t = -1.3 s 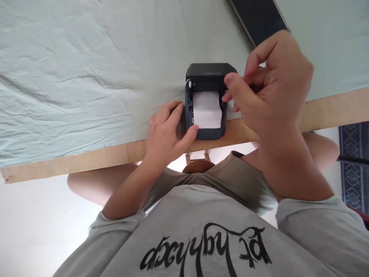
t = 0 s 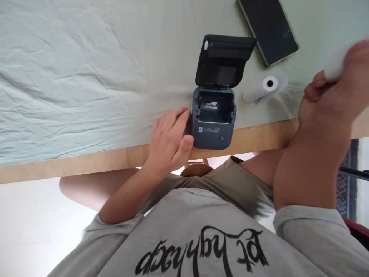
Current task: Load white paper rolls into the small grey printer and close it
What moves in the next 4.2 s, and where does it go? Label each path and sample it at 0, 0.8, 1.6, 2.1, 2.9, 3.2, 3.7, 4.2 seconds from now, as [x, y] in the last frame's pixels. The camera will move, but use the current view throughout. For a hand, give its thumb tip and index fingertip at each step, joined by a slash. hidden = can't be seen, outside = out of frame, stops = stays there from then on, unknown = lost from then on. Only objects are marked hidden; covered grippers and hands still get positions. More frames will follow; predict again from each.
white paper roll with narrow core: [262, 88] [262, 88] [263, 87] [258, 89] [260, 101] [262, 98] [227, 94] [213, 105]

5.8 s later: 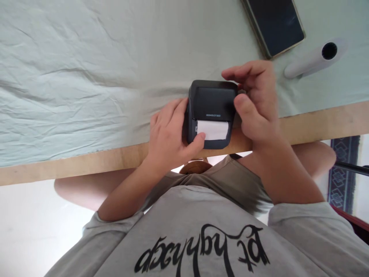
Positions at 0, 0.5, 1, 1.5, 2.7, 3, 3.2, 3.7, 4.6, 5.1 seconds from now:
white paper roll with narrow core: [212, 129] [212, 129] [212, 129] [212, 129] [212, 129] [212, 129] [212, 129] [212, 129] [212, 129] [211, 110]
left hand: [204, 135]/[193, 101] [210, 139]/[203, 103] [210, 138]/[203, 104] [209, 141]/[203, 103] [210, 150]/[191, 102] [210, 152]/[192, 102] [211, 151]/[195, 105] [204, 139]/[193, 102] [206, 140]/[193, 104] [205, 141]/[194, 104]
right hand: [234, 102]/[226, 77] [214, 115]/[217, 87] [216, 112]/[211, 92] [214, 113]/[213, 91] [223, 101]/[211, 86] [231, 98]/[220, 74] [230, 100]/[218, 74] [217, 122]/[220, 79] [238, 78]/[243, 91] [216, 103]/[218, 102]

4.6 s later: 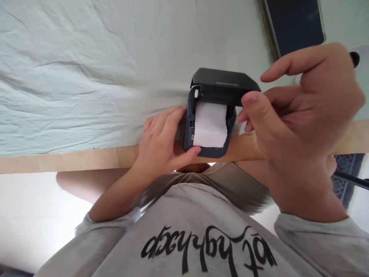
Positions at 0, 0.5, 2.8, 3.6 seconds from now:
white paper roll with narrow core: [210, 119] [210, 118] [278, 97] [255, 98]
left hand: [202, 149]/[192, 109] [202, 150]/[193, 110] [190, 143]/[192, 116] [189, 141]/[192, 116]
right hand: [239, 94]/[244, 106] [216, 111]/[218, 110] [256, 103]/[262, 83] [240, 112]/[254, 85]

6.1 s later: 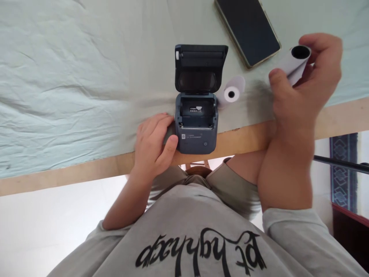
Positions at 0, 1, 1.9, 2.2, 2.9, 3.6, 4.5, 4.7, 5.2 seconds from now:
thin white paper roll with wide black core: [292, 65] [257, 82] [266, 87] [210, 108] [194, 116] [196, 126] [197, 141] stops
left hand: [175, 135]/[178, 120] [178, 98]/[155, 50] [183, 103]/[175, 63] [185, 103]/[174, 62] [164, 94]/[179, 69] [155, 96]/[183, 76] [196, 129]/[205, 100] [197, 129]/[204, 101] [197, 131]/[201, 104]
right hand: [271, 81]/[293, 41] [251, 93]/[261, 86] [263, 101]/[277, 93] [208, 115]/[208, 115] [201, 114]/[200, 122] [205, 144]/[211, 157] [199, 119]/[230, 139] [199, 125]/[231, 138] [197, 116]/[223, 135]

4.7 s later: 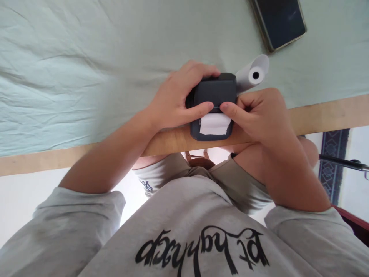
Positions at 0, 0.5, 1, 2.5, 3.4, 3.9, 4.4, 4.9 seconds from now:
thin white paper roll with wide black core: [215, 123] [215, 123] [215, 123] [215, 123] [215, 123] [212, 106] outside [306, 56]
left hand: [216, 109]/[224, 82] [216, 112]/[221, 84] [214, 102]/[215, 68] [208, 143]/[194, 95] [207, 140]/[190, 98] stops
right hand: [215, 107]/[249, 121] [214, 98]/[238, 120] [213, 99]/[243, 117] [221, 96]/[234, 122] [229, 82]/[244, 81] [222, 101]/[209, 89] outside/[309, 31] [291, 54]/[302, 50]

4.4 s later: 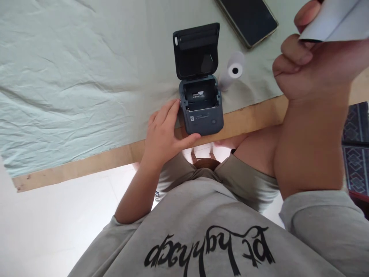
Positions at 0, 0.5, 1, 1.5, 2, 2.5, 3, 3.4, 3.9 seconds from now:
thin white paper roll with wide black core: [336, 22] [276, 46] [274, 50] [269, 48] [275, 47] stops
white paper roll with narrow core: [232, 72] [232, 72] [232, 72] [232, 72] [231, 74] [225, 73] [223, 71] [224, 74] [225, 70]
right hand: outside/[273, 25] [265, 47]/[273, 41] [251, 63]/[269, 56] [261, 65]/[265, 39] [221, 88]/[228, 70] [219, 86]/[220, 72] [217, 86]/[221, 69] [216, 89]/[220, 71] [218, 85]/[217, 55]

